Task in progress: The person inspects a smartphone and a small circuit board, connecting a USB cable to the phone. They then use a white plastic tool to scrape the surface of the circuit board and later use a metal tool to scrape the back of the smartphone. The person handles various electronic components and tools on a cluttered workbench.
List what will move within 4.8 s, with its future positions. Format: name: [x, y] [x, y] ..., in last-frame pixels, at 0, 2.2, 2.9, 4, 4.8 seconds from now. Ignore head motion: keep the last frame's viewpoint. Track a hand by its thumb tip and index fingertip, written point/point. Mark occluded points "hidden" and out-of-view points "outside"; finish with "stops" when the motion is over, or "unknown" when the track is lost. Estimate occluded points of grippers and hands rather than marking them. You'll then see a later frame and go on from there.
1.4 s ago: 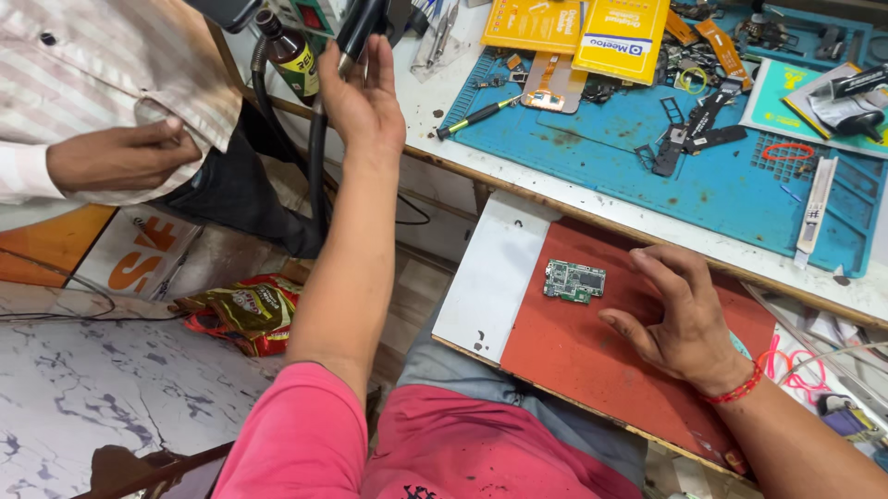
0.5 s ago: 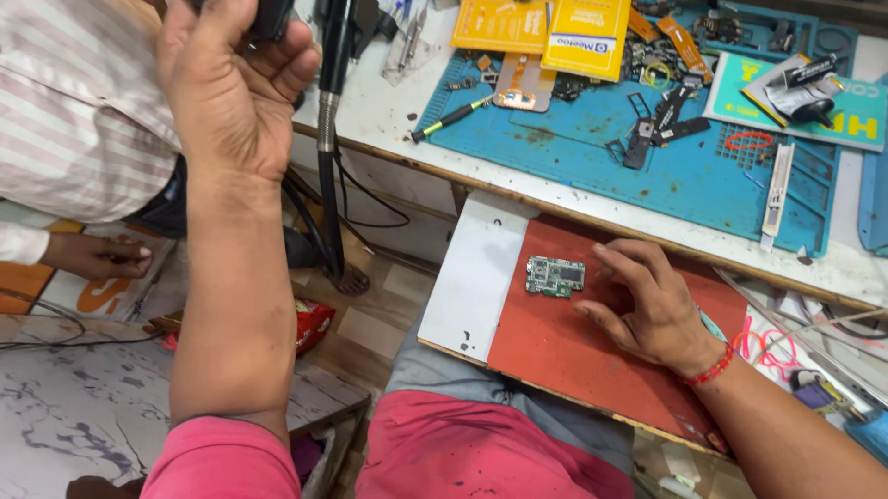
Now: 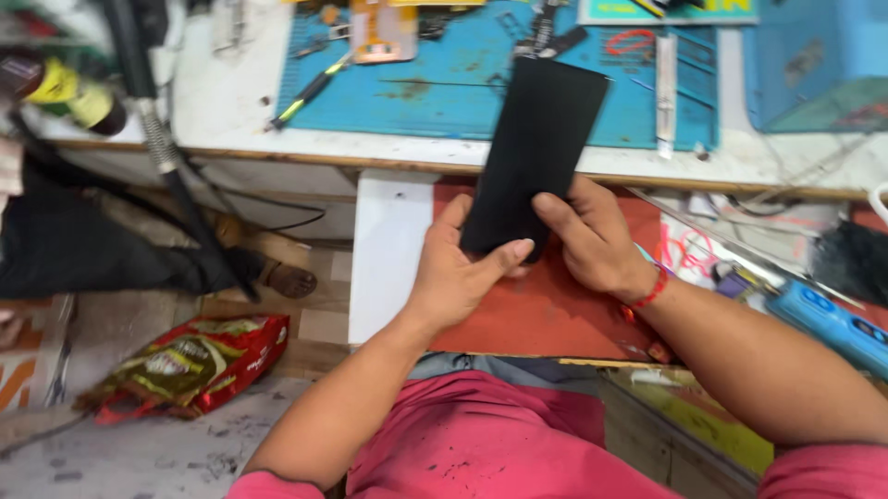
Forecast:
black smartphone: [534, 157] [508, 135] [511, 141] [495, 156] [498, 154]
white USB cable: hidden hidden [785, 404] [654, 275] [575, 247]
white USB cable: hidden hidden [782, 411] [636, 259] [555, 263]
left hand: [521, 246]/[504, 221] [431, 72]/[513, 80] [434, 75]/[503, 85] [432, 93]/[512, 103] [424, 91]/[492, 82]

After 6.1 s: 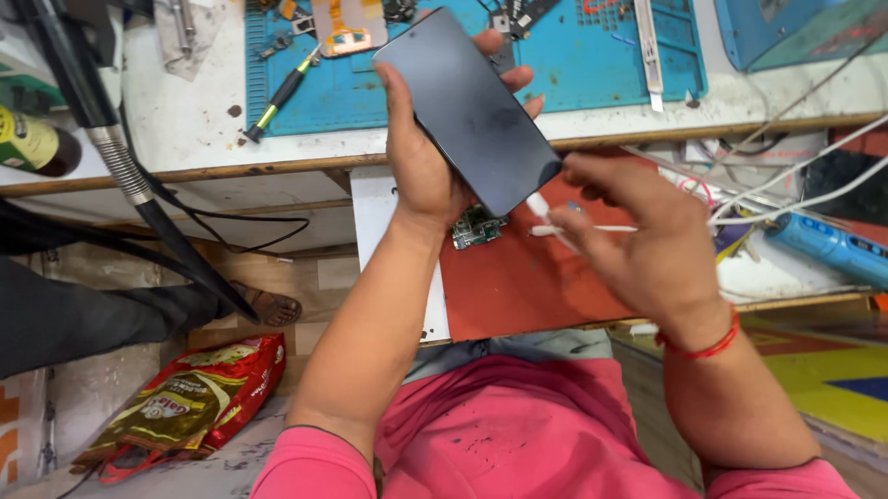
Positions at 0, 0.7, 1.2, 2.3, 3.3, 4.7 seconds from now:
white USB cable: [558, 231] [542, 266] stops
left hand: [374, 78]/[447, 27] [380, 49]/[491, 33] [384, 56]/[492, 37] [389, 59]/[497, 49] [389, 62]/[496, 55] [382, 69]/[494, 76]
right hand: [561, 204]/[571, 163] [529, 169]/[506, 170] [541, 145]/[522, 174] [545, 154]/[528, 184] [539, 151]/[515, 178] [542, 152]/[523, 183]

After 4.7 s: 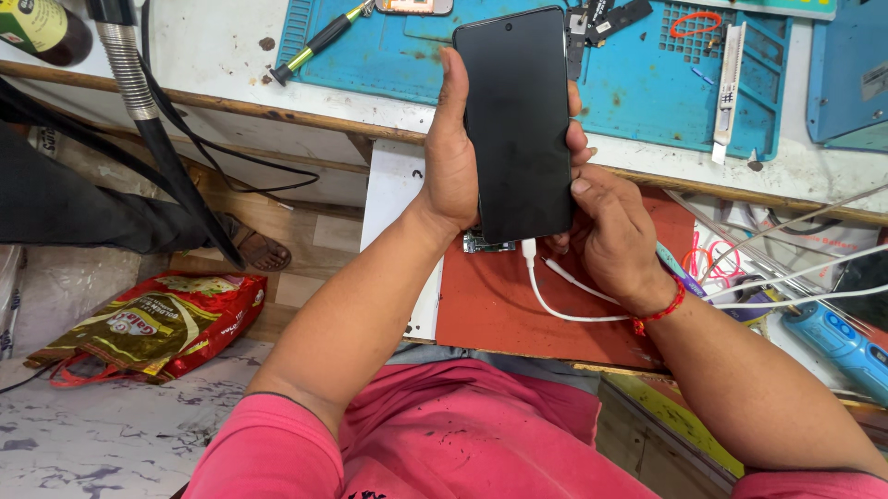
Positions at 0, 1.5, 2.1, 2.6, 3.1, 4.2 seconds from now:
black smartphone: [513, 123] [497, 111] [505, 113] [532, 126] [512, 123] [510, 138]
left hand: [434, 55]/[556, 95] [401, 54]/[538, 46] [410, 66]/[520, 56] [450, 53]/[554, 62] [395, 48]/[540, 28] [409, 63]/[543, 75]
right hand: [583, 185]/[552, 212] [530, 224]/[575, 172] [516, 234]/[566, 150] [554, 221]/[525, 207] [569, 195]/[539, 180] [561, 207]/[532, 162]

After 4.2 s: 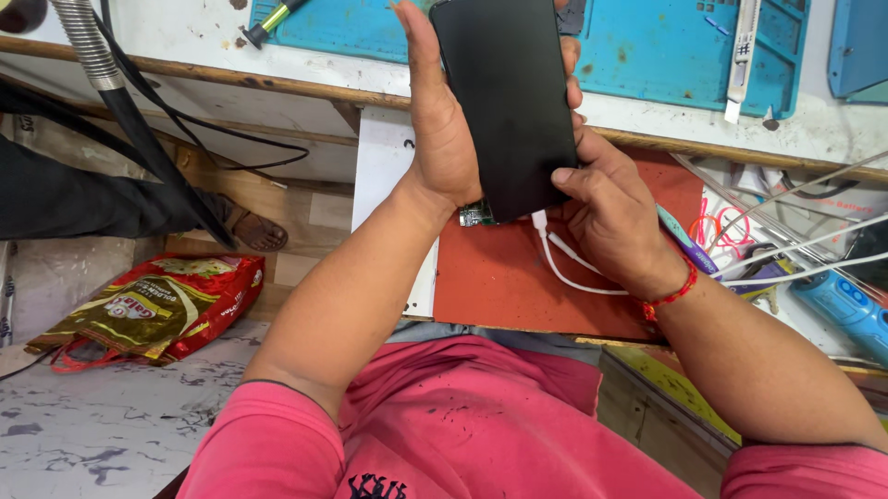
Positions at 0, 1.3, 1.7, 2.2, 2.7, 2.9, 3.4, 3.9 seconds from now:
left hand: [393, 15]/[544, 25] [401, 8]/[564, 19] [396, 4]/[559, 14] [397, 12]/[561, 19] [398, 18]/[571, 19] stops

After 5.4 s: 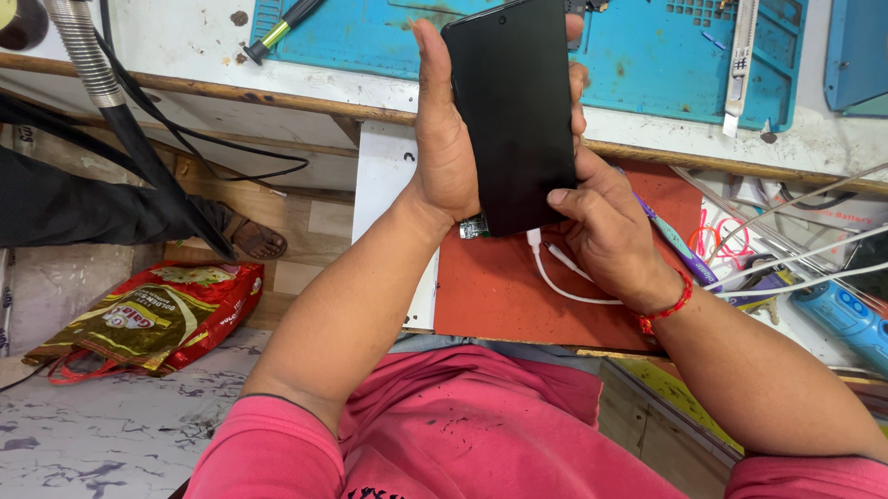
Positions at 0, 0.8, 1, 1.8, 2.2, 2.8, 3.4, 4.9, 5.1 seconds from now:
black smartphone: [511, 114] [512, 114] [513, 112] [510, 116] [513, 117] [524, 123] [702, 50] hidden hidden
purple and teal toothbrush: [669, 234] [669, 234] [669, 234] [669, 234] [669, 234] [669, 234] [669, 234] [669, 234] [621, 197]
right hand: [561, 201]/[524, 153] [563, 201]/[524, 147] [563, 200]/[525, 147] [559, 202]/[522, 146] [560, 203]/[523, 147] [557, 189]/[538, 149] [687, 92]/[693, 47] [669, 190]/[688, 189] [614, 233]/[628, 205]

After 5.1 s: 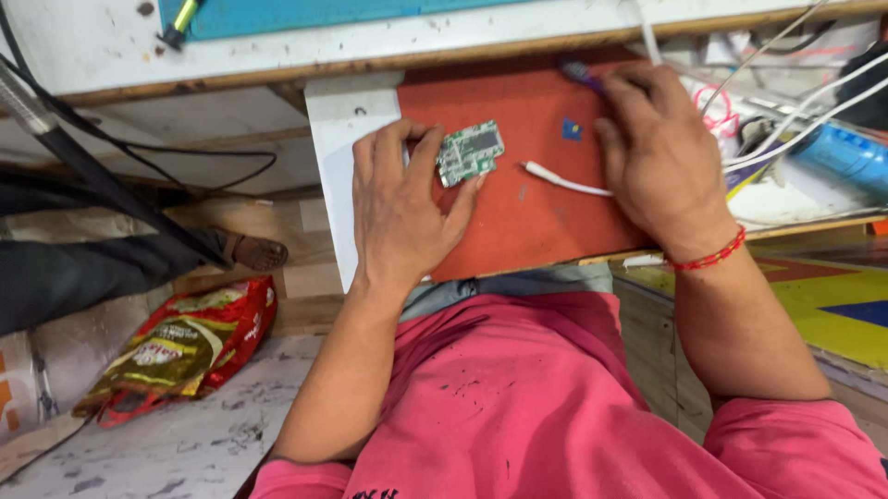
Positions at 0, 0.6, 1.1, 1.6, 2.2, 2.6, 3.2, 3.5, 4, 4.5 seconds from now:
small green circuit board: [469, 152] [467, 160] [465, 158] [474, 167] [474, 167] [475, 165] [448, 148] [443, 139] [449, 138] [451, 148]
white USB cable: [576, 186] [557, 213] [588, 236] hidden hidden hidden hidden hidden hidden hidden
purple and teal toothbrush: [594, 83] [542, 198] [600, 227] [703, 242] [845, 263] [771, 182] [465, 105] [483, 131] [458, 150] [481, 167]
left hand: [477, 181]/[438, 132] [477, 182]/[441, 147] [474, 186]/[440, 149] [481, 200]/[451, 157] [483, 197]/[449, 157] [484, 195]/[454, 156] [458, 174]/[417, 126] [458, 167]/[413, 117] [462, 167]/[417, 107] [463, 189]/[427, 129]
right hand: [596, 122]/[602, 86] [589, 219]/[549, 182] [598, 257]/[604, 231] [836, 139]/[850, 107] [852, 137]/[871, 97] [757, 200]/[750, 162] [509, 135]/[463, 97] [531, 167]/[479, 131] [516, 172]/[460, 140] [508, 212]/[477, 175]

